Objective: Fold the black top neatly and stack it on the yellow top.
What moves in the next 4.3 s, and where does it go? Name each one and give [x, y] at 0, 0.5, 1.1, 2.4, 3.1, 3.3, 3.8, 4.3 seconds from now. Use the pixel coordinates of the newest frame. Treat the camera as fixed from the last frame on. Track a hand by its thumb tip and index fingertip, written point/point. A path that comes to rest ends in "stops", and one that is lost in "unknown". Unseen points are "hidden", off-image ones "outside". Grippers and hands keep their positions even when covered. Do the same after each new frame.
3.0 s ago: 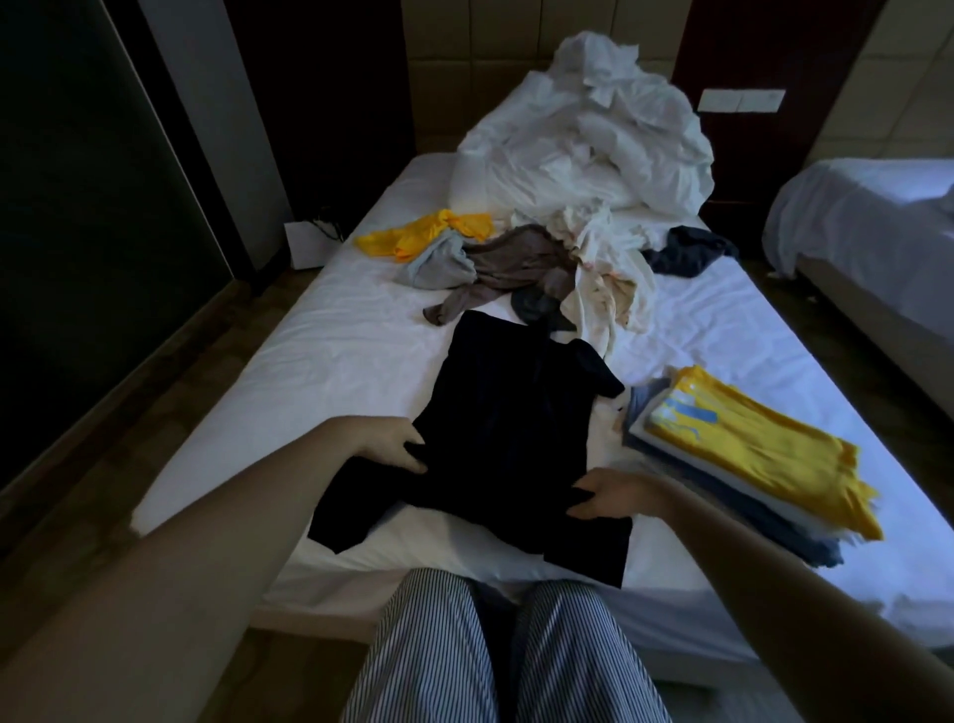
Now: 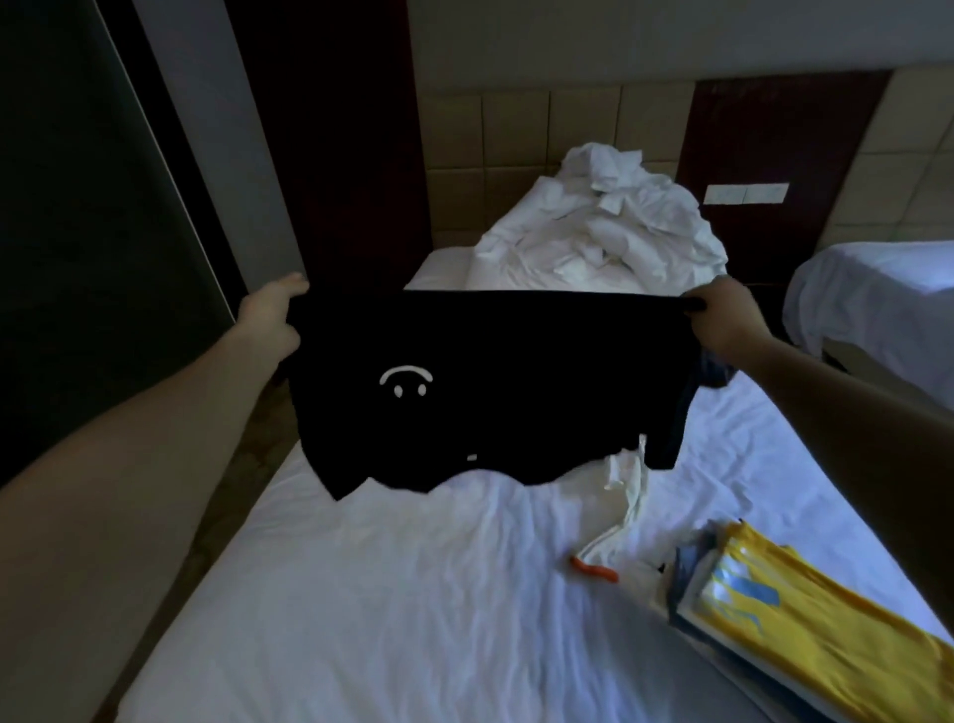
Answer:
black top: [492, 385] [483, 555] [480, 613] [583, 610] [570, 648] stops
left hand: [312, 288]/[312, 275] [295, 565]/[303, 557] [297, 699]/[310, 683] [521, 662]/[509, 647] [540, 676]/[509, 642] [545, 673]/[536, 691] [564, 655]/[538, 648] [516, 655]/[506, 649]
right hand: [698, 312]/[688, 321] [660, 589]/[659, 594] outside/[681, 719] [664, 713]/[662, 710] outside/[640, 679] [618, 707]/[618, 699] [644, 685]/[644, 695] outside

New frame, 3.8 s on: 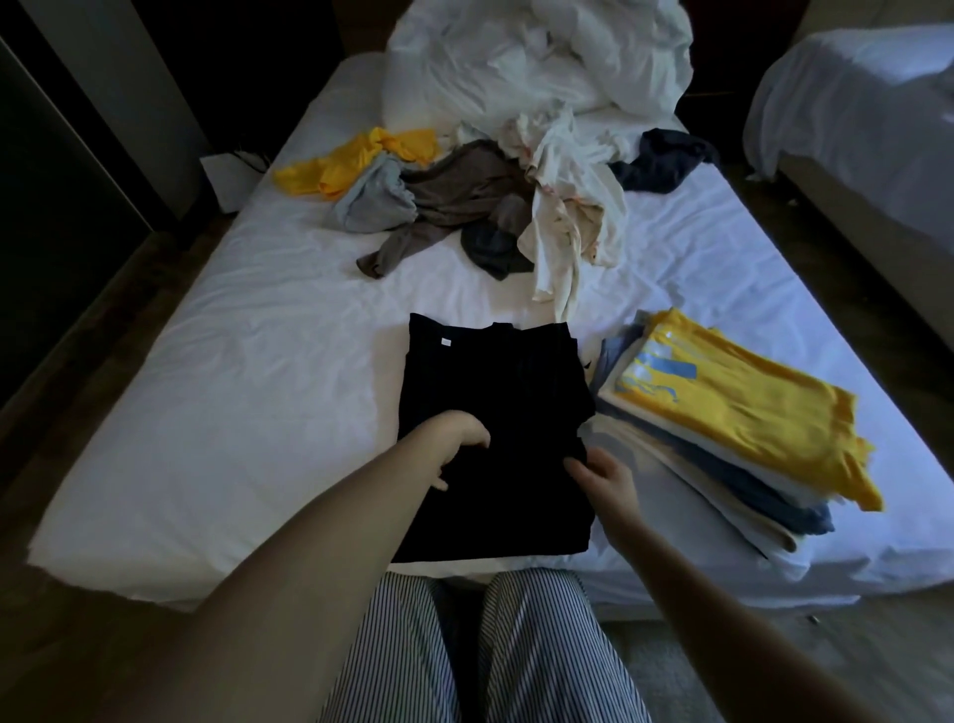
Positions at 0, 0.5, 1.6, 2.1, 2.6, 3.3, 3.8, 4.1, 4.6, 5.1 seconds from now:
black top: [495, 438] [489, 440] [486, 428] [488, 366] [491, 381] [483, 390] [516, 348] [621, 328] [746, 388] [741, 387]
left hand: [487, 447]/[464, 446] [440, 453]/[431, 451] [401, 459]/[404, 455] [408, 322]/[427, 335] [471, 381]/[457, 357] [431, 385]/[427, 384] [450, 337]/[449, 330] [537, 303]/[535, 297] [663, 344]/[649, 331] [653, 351]/[630, 336]
right hand: [562, 461]/[562, 468] [528, 523]/[526, 514] [564, 459]/[564, 474] [559, 324]/[533, 343] [510, 391]/[514, 363] [532, 379]/[549, 395] [587, 328]/[574, 336] [716, 313]/[686, 324] [837, 397]/[810, 419] [824, 403]/[820, 435]

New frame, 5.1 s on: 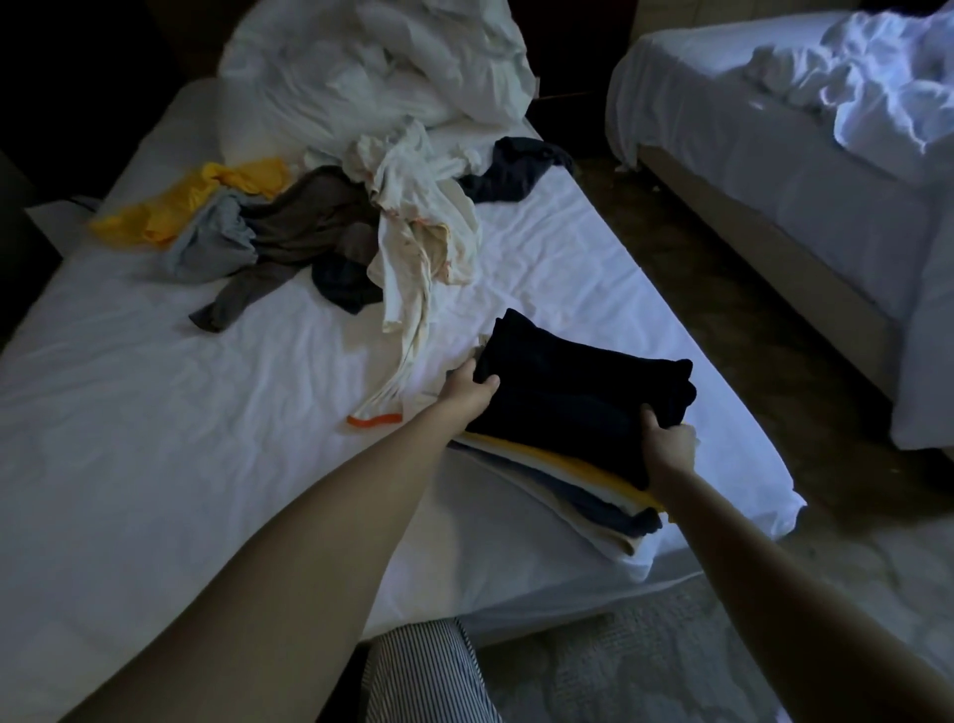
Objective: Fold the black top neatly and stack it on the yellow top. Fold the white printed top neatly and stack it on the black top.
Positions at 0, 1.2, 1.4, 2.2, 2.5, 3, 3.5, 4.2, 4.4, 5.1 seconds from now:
white printed top with orange trim: [414, 253] [408, 256] [394, 247] [347, 337] [372, 358] [329, 378] [315, 383] [297, 493] [324, 466] [340, 435]
left hand: [494, 373]/[477, 358] [376, 367]/[381, 383] [358, 365]/[343, 374] [327, 419]/[321, 436] [350, 438]/[349, 447] [180, 559]/[161, 559] [215, 471]/[207, 487] unknown
right hand: [645, 401]/[652, 429] [479, 394]/[478, 371] [441, 384]/[440, 369] [286, 554]/[262, 560] [386, 450]/[372, 458] [336, 386]/[335, 398] [295, 355]/[280, 370] [237, 519]/[236, 506] [237, 450]/[245, 459] [363, 346]/[339, 348]

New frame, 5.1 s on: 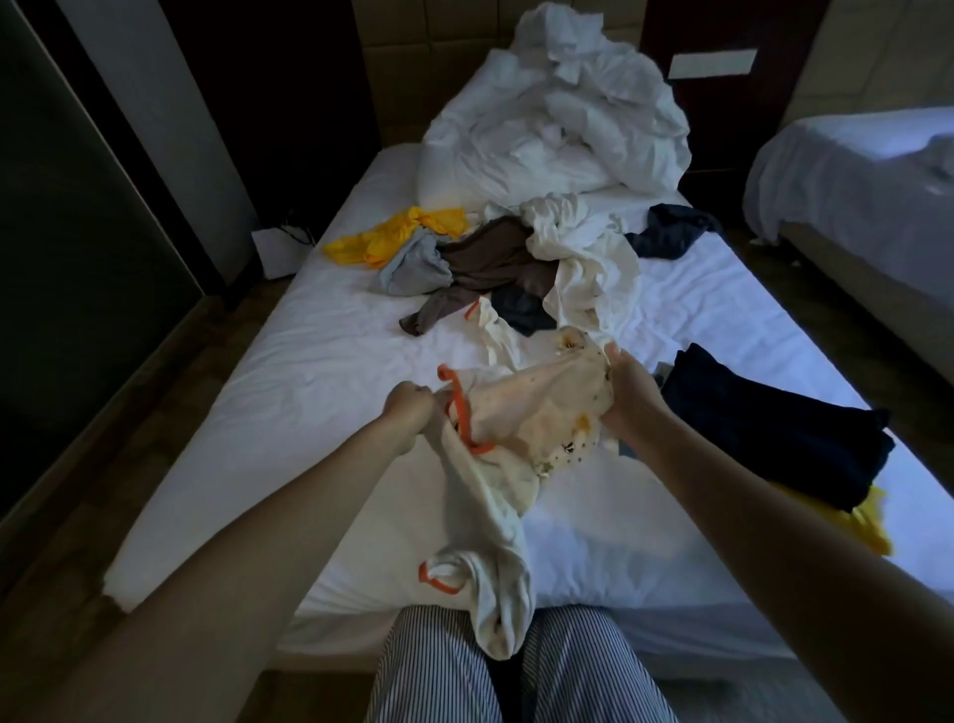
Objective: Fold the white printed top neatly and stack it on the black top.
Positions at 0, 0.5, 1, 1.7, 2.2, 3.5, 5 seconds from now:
white printed top with orange trim: [514, 432] [544, 414] [538, 490] [544, 506] [508, 487] [461, 205] [459, 456]
left hand: [432, 387]/[433, 396] [550, 448]/[514, 393] [468, 422]/[494, 414] [483, 461]/[481, 444] [399, 402]/[414, 392] [298, 62]/[303, 86] [352, 508]/[357, 511]
right hand: [601, 348]/[584, 346] [574, 282]/[541, 291] [593, 441]/[596, 448] [546, 420]/[534, 418] [563, 454]/[583, 446] [586, 26]/[582, 40] [534, 528]/[521, 526]

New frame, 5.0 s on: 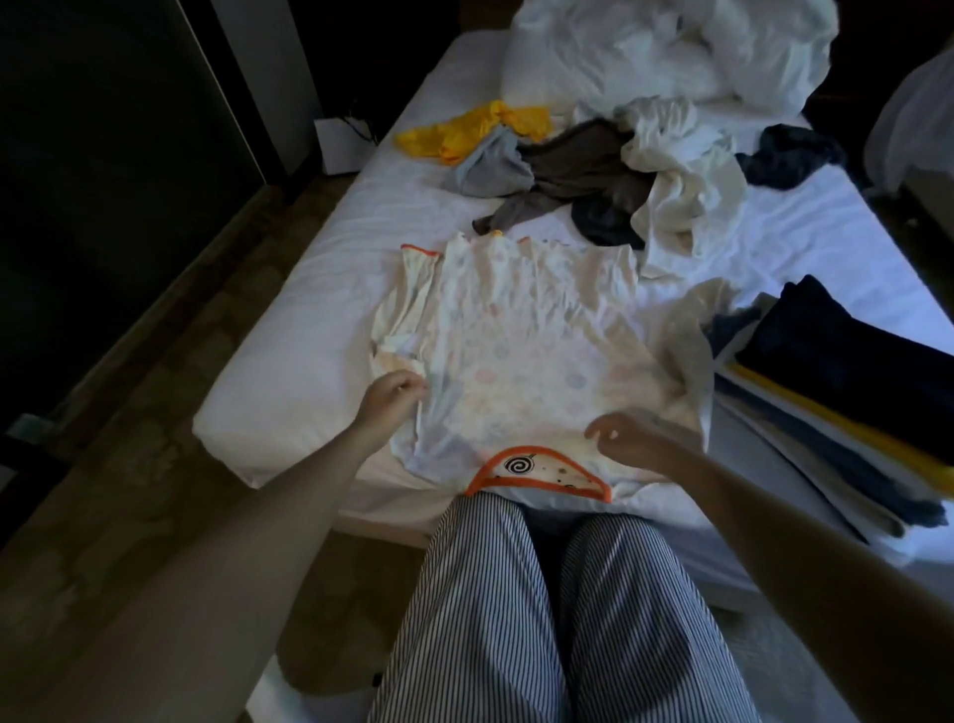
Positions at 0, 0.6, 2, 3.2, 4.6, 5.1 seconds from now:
white printed top with orange trim: [534, 358] [535, 357] [557, 371] [540, 365] [556, 355] [570, 369]
left hand: [424, 391]/[429, 395] [370, 332]/[387, 325] [486, 282]/[479, 283] [461, 372]/[442, 373] [692, 343]/[690, 349] [650, 286]/[666, 282]
right hand: [600, 438]/[584, 435] [500, 408]/[486, 387] [526, 345]/[523, 351] [528, 350]/[525, 359] [674, 437]/[676, 423] [662, 466]/[653, 424]

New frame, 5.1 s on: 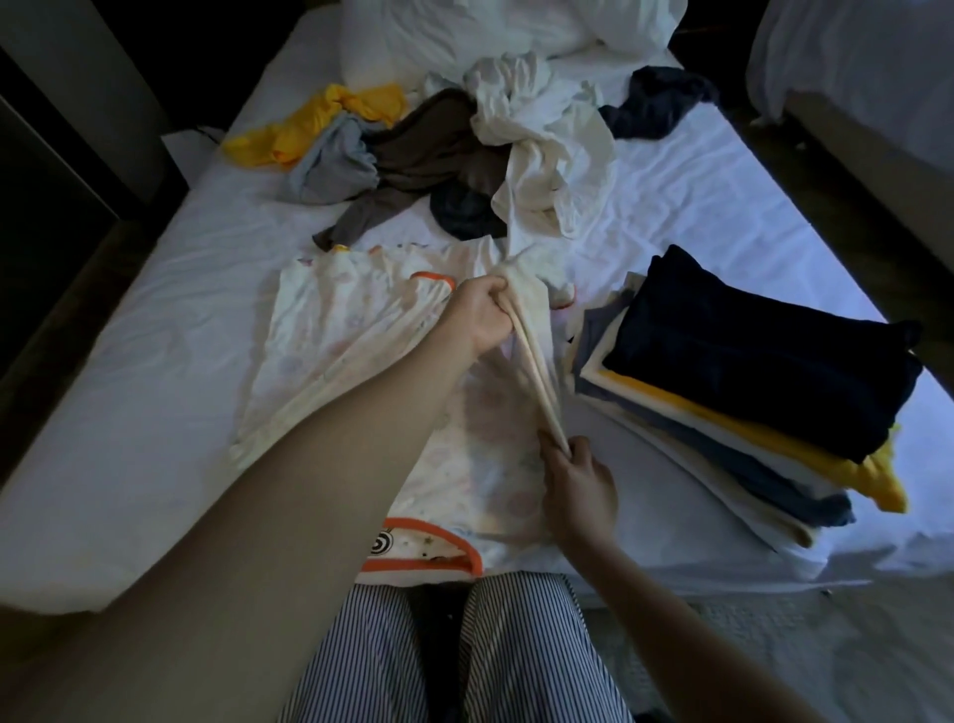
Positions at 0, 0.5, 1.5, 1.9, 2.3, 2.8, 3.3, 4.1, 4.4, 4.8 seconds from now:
white printed top with orange trim: [425, 410] [404, 416] [381, 423] [343, 426] [324, 420] [356, 351] [386, 335] [393, 368] [402, 415] [410, 408]
left hand: [501, 290]/[515, 284] [369, 238]/[356, 205] [241, 497]/[246, 502] [166, 488]/[174, 488] [94, 442]/[122, 445] [193, 292]/[199, 310] [340, 340]/[350, 328] [287, 424]/[288, 430] [284, 465]/[255, 453] [377, 400]/[381, 404]
right hand: [552, 502]/[536, 452] [524, 461]/[527, 419] [517, 490]/[532, 502] [534, 468]/[531, 471] [533, 393]/[536, 404] [487, 247]/[490, 282] [421, 339]/[418, 315] [518, 377]/[520, 356] [533, 435]/[550, 409] [389, 468]/[373, 515]

